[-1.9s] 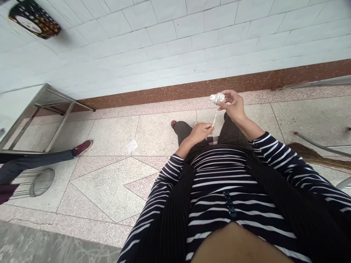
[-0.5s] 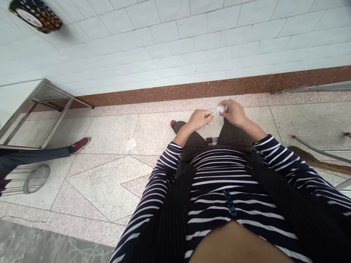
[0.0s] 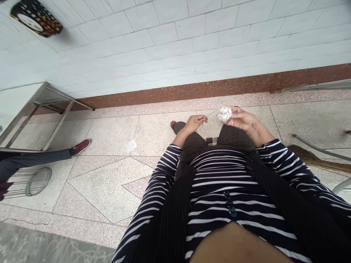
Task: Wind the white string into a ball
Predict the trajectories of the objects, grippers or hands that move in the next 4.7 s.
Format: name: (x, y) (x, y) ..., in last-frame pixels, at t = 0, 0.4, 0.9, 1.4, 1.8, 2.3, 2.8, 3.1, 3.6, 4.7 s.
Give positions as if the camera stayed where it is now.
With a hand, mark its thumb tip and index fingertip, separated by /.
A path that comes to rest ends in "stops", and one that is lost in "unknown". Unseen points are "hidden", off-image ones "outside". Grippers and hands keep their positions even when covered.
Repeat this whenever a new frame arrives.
ball of white string: (224, 114) (252, 65) (251, 58) (292, 20) outside (235, 78) (244, 79) (227, 91) (238, 93) (213, 125)
left hand: (206, 119)/(207, 123) (207, 120)/(209, 119) (219, 127)/(220, 126) (199, 125)/(199, 129) (197, 123)/(198, 121) (227, 111)/(228, 114) (210, 118)/(211, 113) (229, 106)/(229, 109) (210, 124)/(208, 131) (209, 118)/(208, 124)
right hand: (228, 117)/(223, 110) (250, 72)/(242, 63) (251, 60)/(239, 61) (289, 34)/(278, 17) outside (237, 81)/(241, 74) (244, 84)/(244, 77) (229, 96)/(233, 86) unknown

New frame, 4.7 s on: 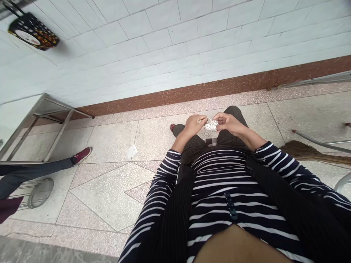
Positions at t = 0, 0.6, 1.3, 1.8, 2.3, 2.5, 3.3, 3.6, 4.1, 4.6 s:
ball of white string: (211, 126) (226, 92) (213, 126) (232, 85) (217, 126) (223, 111) (249, 76) (252, 75) (239, 81) (225, 75)
left hand: (207, 119)/(207, 125) (209, 124)/(209, 130) (207, 118)/(206, 125) (213, 126)/(212, 133) (211, 117)/(211, 123) (215, 120)/(215, 125) (207, 124)/(210, 123) (200, 124)/(204, 125) (210, 126)/(212, 122) (223, 126)/(223, 128)
right hand: (213, 130)/(213, 122) (225, 96)/(224, 88) (215, 131)/(213, 122) (227, 93)/(231, 85) (221, 130)/(218, 120) (224, 116)/(222, 105) (244, 82)/(247, 77) (243, 83)/(251, 72) (235, 87)/(241, 75) (222, 82)/(229, 71)

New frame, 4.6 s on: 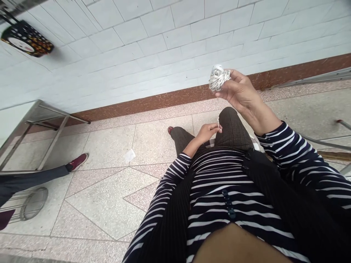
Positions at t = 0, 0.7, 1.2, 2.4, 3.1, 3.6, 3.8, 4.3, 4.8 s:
ball of white string: (219, 78) (236, 79) (223, 88) (218, 86) (212, 129) (222, 100) (231, 88) (263, 61) (211, 91)
left hand: (220, 128)/(220, 130) (199, 130)/(200, 127) (213, 117)/(215, 124) (218, 121)/(219, 127) (206, 115)/(204, 123) (210, 129)/(210, 135) (207, 132)/(207, 138) (197, 129)/(198, 134) (213, 121)/(212, 113)
right hand: (216, 85)/(223, 74) (230, 84)/(235, 75) (220, 93)/(224, 86) (216, 96)/(222, 81) (215, 134)/(210, 124) (219, 105)/(223, 100) (227, 93)/(234, 87) (248, 70)/(267, 61) (207, 103)/(210, 85)

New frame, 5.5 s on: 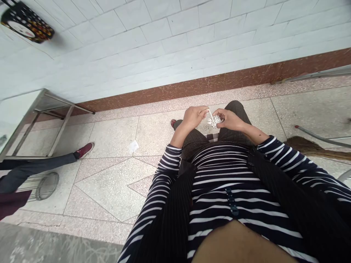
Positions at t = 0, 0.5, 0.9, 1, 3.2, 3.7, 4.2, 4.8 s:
ball of white string: (214, 120) (219, 109) (228, 95) (228, 94) (263, 24) (231, 72) (215, 117) (226, 98)
left hand: (209, 111)/(207, 119) (212, 119)/(213, 122) (214, 119)/(213, 123) (214, 121)/(213, 126) (204, 109)/(205, 105) (219, 113)/(218, 119) (208, 103)/(205, 112) (214, 115)/(211, 123)
right hand: (217, 126)/(215, 116) (218, 116)/(217, 103) (224, 103)/(227, 94) (224, 100)/(228, 92) (235, 63)/(257, 31) (227, 82)/(231, 68) (215, 123)/(213, 112) (223, 106)/(225, 97)

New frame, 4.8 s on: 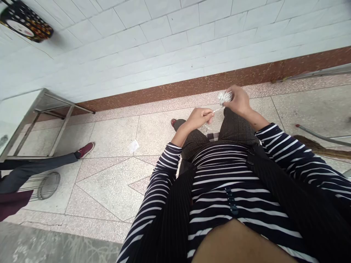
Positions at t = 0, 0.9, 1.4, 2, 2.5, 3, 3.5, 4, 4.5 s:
ball of white string: (225, 97) (216, 117) (229, 99) (221, 101) (218, 112) (225, 83) (219, 123) (228, 91) (217, 92)
left hand: (214, 114)/(210, 122) (206, 94)/(206, 106) (207, 116)/(205, 126) (212, 123)/(207, 134) (210, 112)/(208, 119) (211, 114)/(214, 116) (214, 119)/(212, 126) (204, 121)/(206, 123) (216, 108)/(217, 111)
right hand: (222, 105)/(224, 95) (219, 123)/(216, 112) (225, 101)/(230, 99) (218, 108)/(222, 100) (215, 118)/(218, 110) unknown

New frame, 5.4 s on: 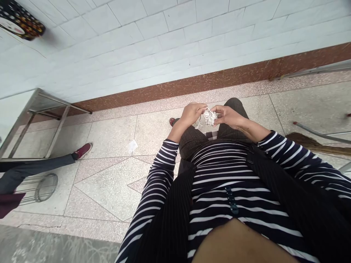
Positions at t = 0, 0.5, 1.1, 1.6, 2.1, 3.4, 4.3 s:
ball of white string: (210, 117) (225, 82) (216, 116) (231, 95) (219, 104) (215, 116) (226, 97)
left hand: (207, 108)/(205, 115) (213, 119)/(212, 126) (211, 115)/(212, 115) (199, 114)/(200, 120) (216, 119)/(211, 126) (202, 107)/(205, 109) (220, 125)/(217, 132)
right hand: (211, 125)/(211, 115) (220, 93)/(226, 82) (219, 122)/(216, 111) (229, 101)/(230, 91) (214, 108)/(223, 101) (218, 119)/(215, 111) (219, 102)/(229, 95)

